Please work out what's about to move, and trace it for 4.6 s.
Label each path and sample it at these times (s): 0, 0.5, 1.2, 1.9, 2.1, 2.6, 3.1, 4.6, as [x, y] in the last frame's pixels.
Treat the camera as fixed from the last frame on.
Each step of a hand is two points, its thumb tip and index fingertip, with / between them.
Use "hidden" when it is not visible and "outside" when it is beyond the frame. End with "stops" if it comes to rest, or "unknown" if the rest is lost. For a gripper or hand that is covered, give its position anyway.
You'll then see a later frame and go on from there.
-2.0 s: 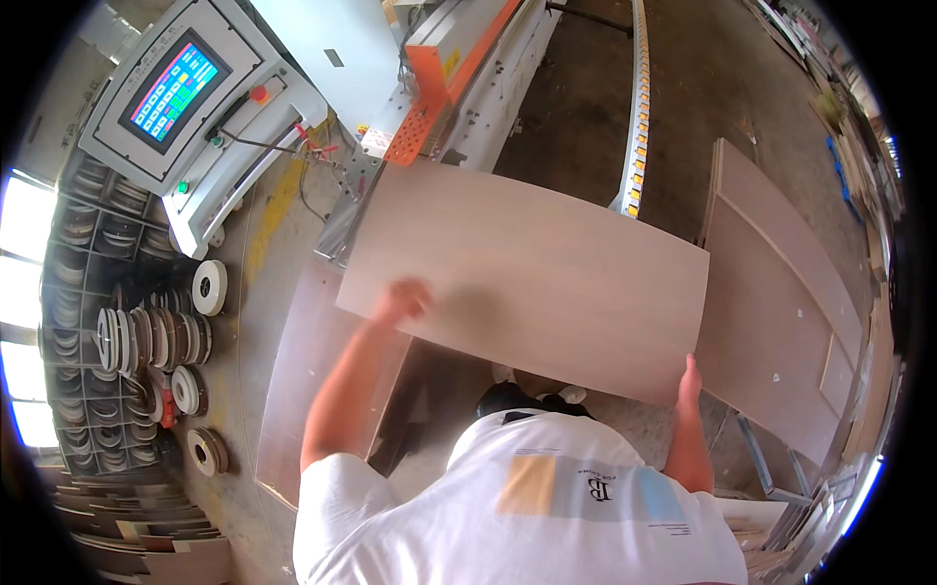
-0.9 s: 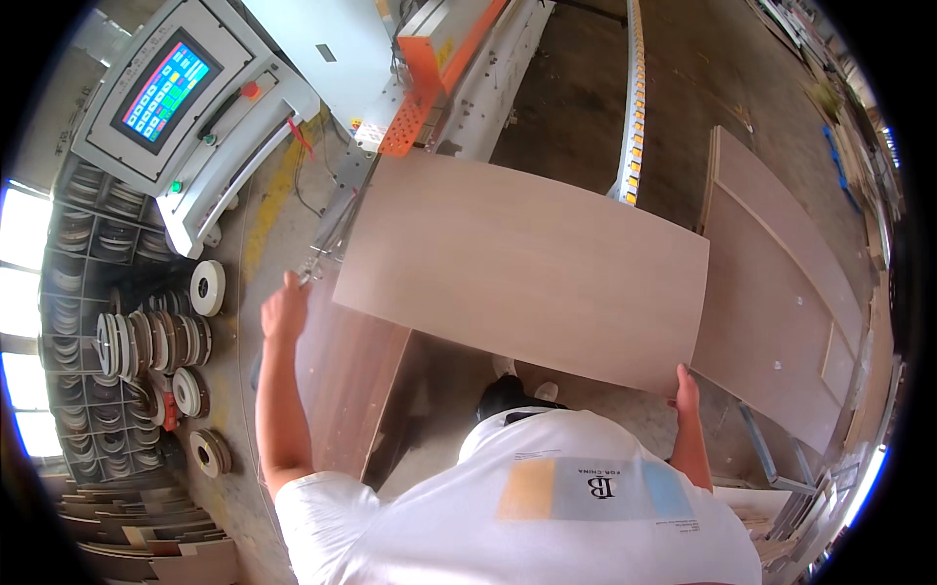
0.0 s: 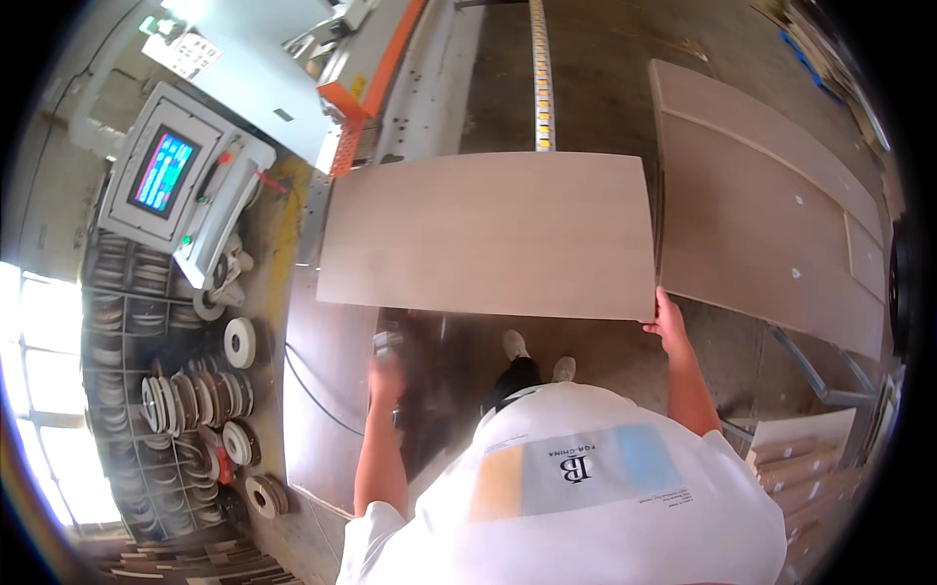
wide beige wood panel: [495, 234] [499, 244] [483, 245] [476, 239] [478, 235] [403, 235] [401, 181] [656, 1]
metal spray gun with long nozzle and hose: [387, 347] [469, 418] [474, 424] [423, 337] [489, 385] [390, 327] [398, 290] [576, 247]
left hand: [398, 358]/[399, 363] [457, 430]/[446, 420] [470, 439]/[457, 430] [435, 347]/[434, 354] [486, 398]/[479, 383] [422, 335]/[419, 327] [429, 302]/[423, 292] [560, 266]/[542, 256]
right hand: [658, 286]/[643, 300] [657, 281]/[648, 294] [655, 276]/[651, 295] [655, 272]/[647, 290] [655, 280]/[645, 298] [645, 299]/[641, 313] [626, 282]/[638, 285] [586, 434]/[581, 432]

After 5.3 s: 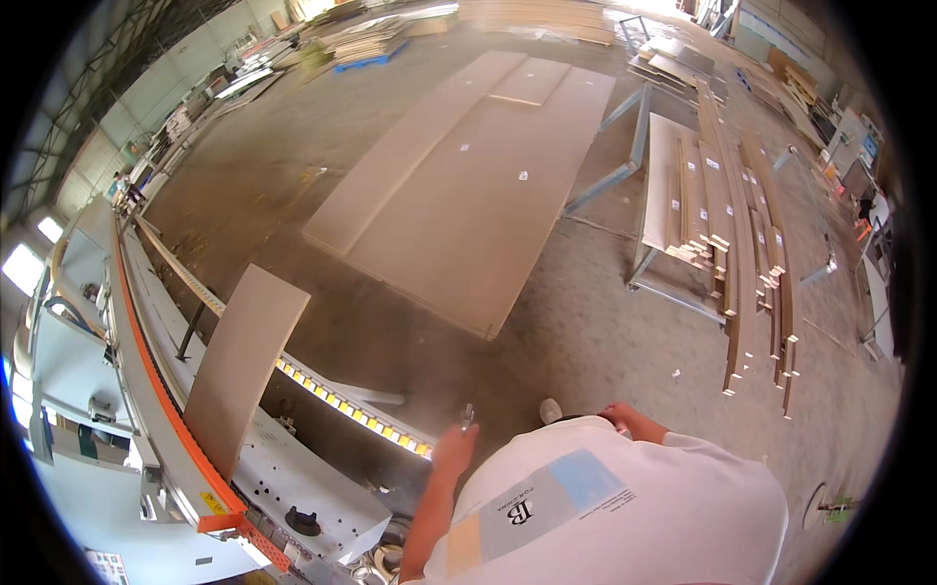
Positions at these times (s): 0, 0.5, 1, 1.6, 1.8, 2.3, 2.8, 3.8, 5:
metal spray gun with long nozzle and hose: [467, 418] [456, 432] [423, 473] [410, 577] outside outside hidden hidden hidden
left hand: [476, 428]/[464, 437] [466, 438]/[455, 447] [435, 476]/[424, 490] [421, 581]/[407, 583] outside outside [336, 503]/[334, 501] [508, 336]/[509, 342] [511, 165]/[496, 161]
right hand: [596, 416]/[598, 421] [589, 386]/[590, 389] [576, 372]/[577, 378] [469, 357]/[486, 368] [479, 390]/[497, 395] [549, 375]/[557, 377] [601, 390]/[607, 396] [610, 258]/[612, 268] [544, 111]/[546, 110]

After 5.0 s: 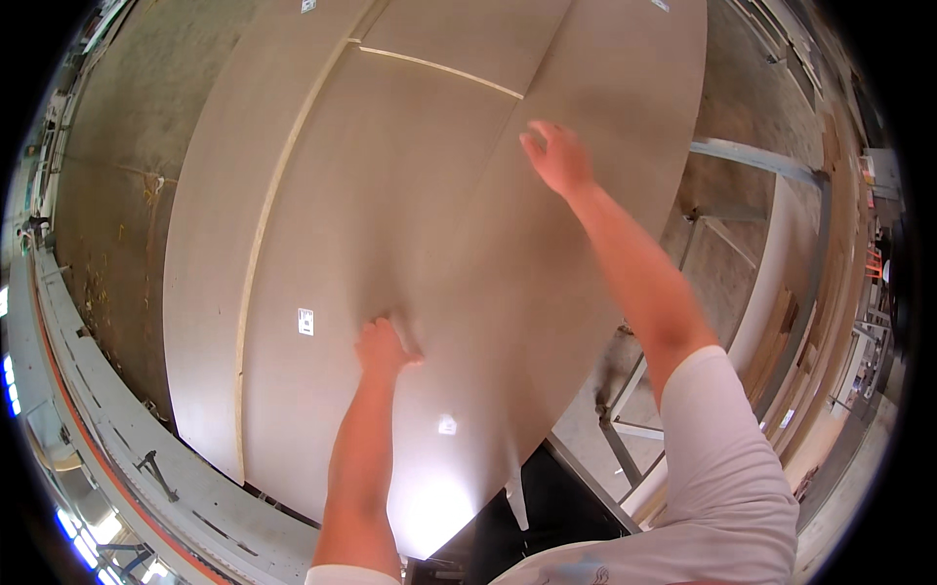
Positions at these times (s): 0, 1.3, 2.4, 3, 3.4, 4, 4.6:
beige wood panel with white label: [466, 29] [538, 61] [624, 224] [561, 540] outside outside outside
left hand: [418, 363]/[383, 334] [418, 367]/[381, 339] [497, 385]/[492, 351] [529, 464]/[511, 424] [531, 491]/[499, 465] [411, 577]/[407, 578] outside
right hand: [527, 139]/[534, 126] [625, 175]/[614, 150] [631, 400]/[635, 386] [546, 559]/[562, 559] outside outside/[569, 579] [515, 578]/[513, 563]

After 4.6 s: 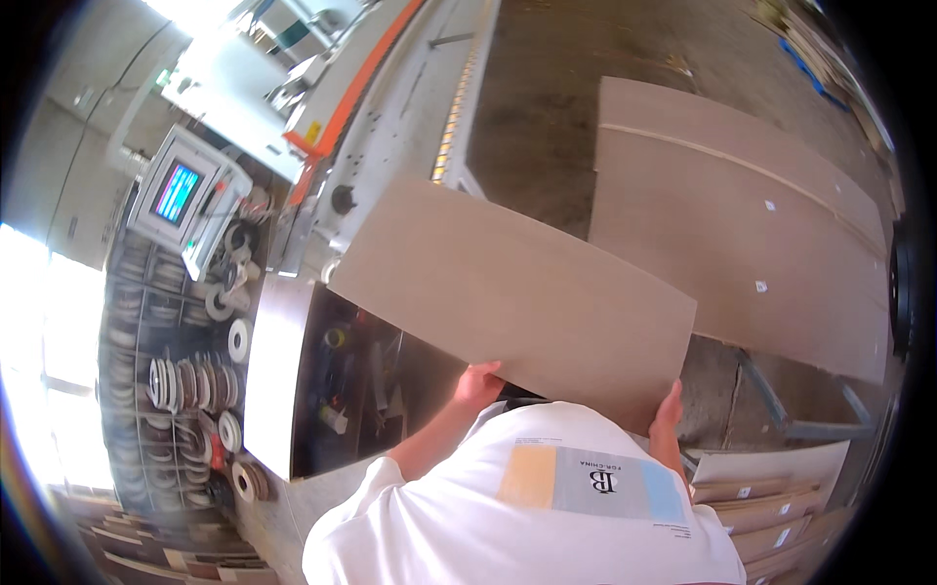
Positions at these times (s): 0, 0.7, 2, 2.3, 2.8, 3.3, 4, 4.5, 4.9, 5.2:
metal spray gun with long nozzle and hose: hidden [241, 212] [203, 244] [252, 269] [361, 289] [282, 332] [279, 375] [315, 370] [282, 342] [380, 364]
beige wood panel with white label: [524, 300] [333, 256] [311, 222] [309, 225] [331, 228] [347, 232] [336, 246] [330, 246] [319, 240] [321, 232]
left hand: [500, 364]/[506, 347] [389, 322]/[401, 318] [219, 247]/[218, 243] [258, 285]/[253, 282] [363, 301]/[364, 301] [308, 344]/[306, 344] [296, 387]/[293, 389] [325, 385]/[323, 385] [301, 349]/[302, 356] [376, 376]/[378, 367]
right hand: [679, 381]/[663, 383] [556, 299]/[554, 310] [549, 295]/[561, 311] [542, 289]/[554, 302] [541, 289]/[545, 296] [547, 289]/[539, 300] [540, 283]/[546, 297] stops

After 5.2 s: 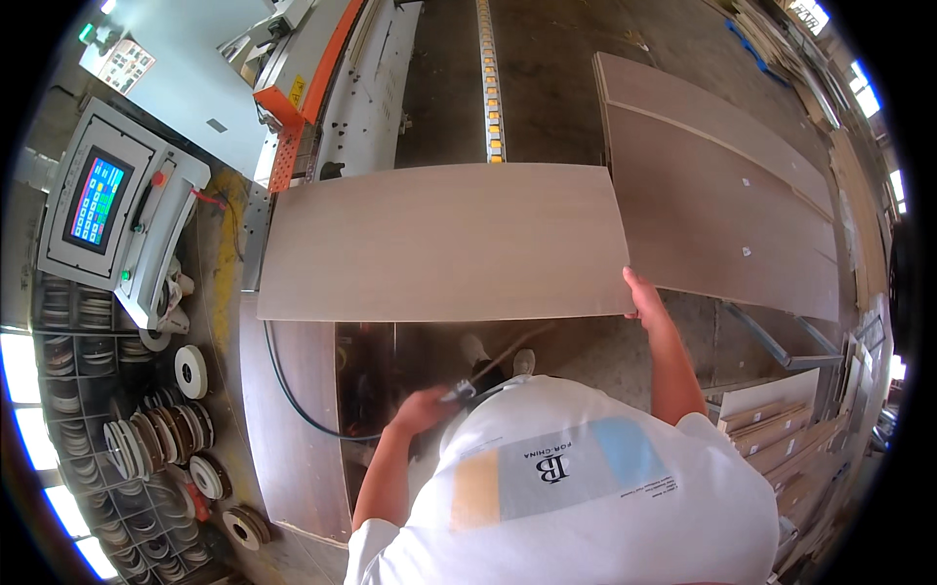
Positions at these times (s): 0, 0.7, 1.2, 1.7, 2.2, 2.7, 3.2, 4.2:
metal spray gun with long nozzle and hose: [461, 392] [371, 328] [363, 291] [357, 226] [219, 266] [111, 324] [190, 263] hidden
beige wood panel with white label: [451, 243] [362, 247] [379, 174] [406, 112] [404, 68] stops
left hand: [451, 406]/[445, 394] [388, 325]/[376, 317] [380, 288]/[370, 280] [370, 230]/[361, 225] [211, 277]/[214, 269] [107, 342]/[105, 325] [201, 252]/[197, 251] [502, 219]/[504, 216]
right hand: [626, 268]/[619, 281] [602, 294]/[608, 297] [588, 263]/[598, 264] [578, 193]/[591, 199] [592, 215]/[599, 224] [606, 323]/[609, 333] [546, 248]/[550, 248] [598, 380]/[591, 382]

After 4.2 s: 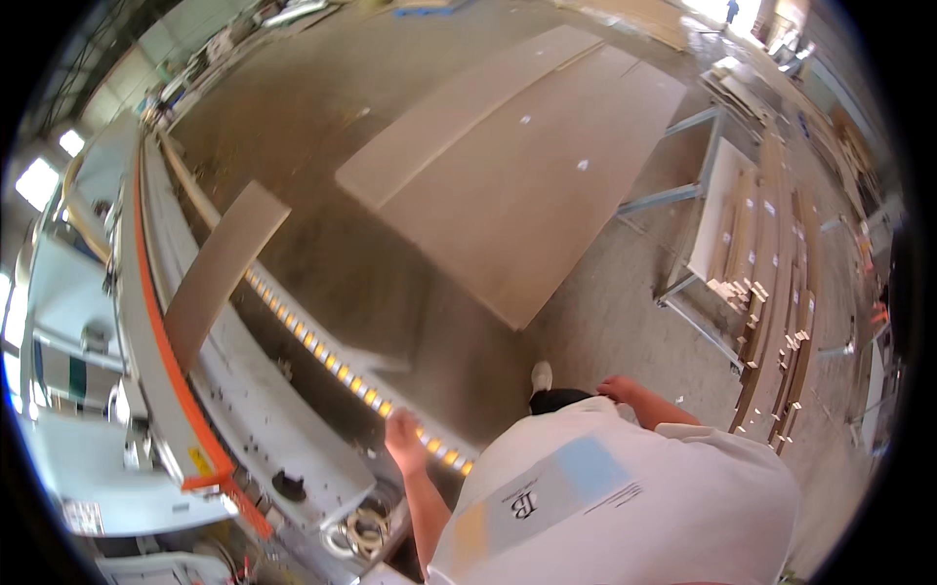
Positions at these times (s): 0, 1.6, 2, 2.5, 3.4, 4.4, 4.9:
long narrow beige wood board: [468, 102] [443, 126] [440, 121] [489, 90] [489, 90] [489, 90] hidden
left hand: [411, 416]/[410, 410] [389, 220]/[394, 222] [386, 217]/[392, 218] [431, 246]/[434, 251] [460, 282]/[461, 298] [513, 193]/[493, 209] [839, 293]/[840, 294]
right hand: [605, 390]/[603, 394] [544, 288]/[547, 299] [535, 288]/[538, 300] [478, 270]/[482, 285] [516, 327]/[509, 331] [767, 414]/[784, 421] unknown

